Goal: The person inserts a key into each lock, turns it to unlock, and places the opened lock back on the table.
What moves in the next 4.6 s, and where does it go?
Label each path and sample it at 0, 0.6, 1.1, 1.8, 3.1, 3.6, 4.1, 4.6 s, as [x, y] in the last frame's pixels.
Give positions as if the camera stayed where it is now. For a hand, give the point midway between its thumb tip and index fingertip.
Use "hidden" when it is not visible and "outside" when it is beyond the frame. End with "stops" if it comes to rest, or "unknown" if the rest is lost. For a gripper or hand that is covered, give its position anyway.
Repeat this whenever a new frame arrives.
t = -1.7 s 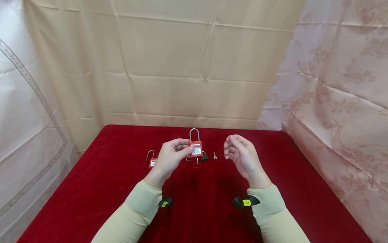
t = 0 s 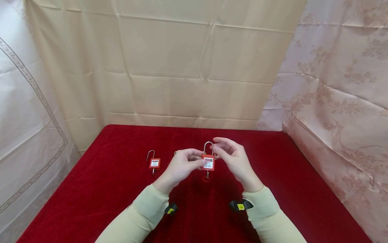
red padlock with key: [208, 162] [210, 165] [211, 165] [213, 169] [212, 169] [213, 169] [216, 175] [215, 174]
left hand: [206, 158] [208, 161] [208, 162] [211, 165] [211, 165] [211, 165] [214, 171] [214, 170]

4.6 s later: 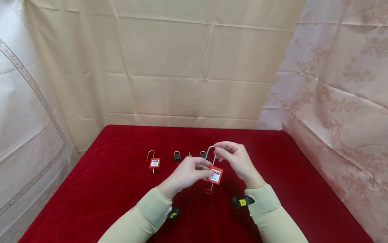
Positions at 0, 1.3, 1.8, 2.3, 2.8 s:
red padlock with key: [215, 174] [202, 160] [191, 152] [182, 150] [180, 164]
left hand: [214, 170] [200, 156] [190, 149] [180, 147] [178, 162]
right hand: [216, 148] [218, 136] [207, 138] [196, 143] [191, 153]

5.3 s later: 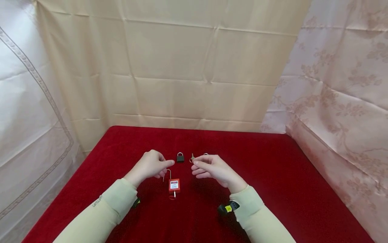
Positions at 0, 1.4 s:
left hand: [171, 166] [172, 141]
right hand: [194, 163] [223, 142]

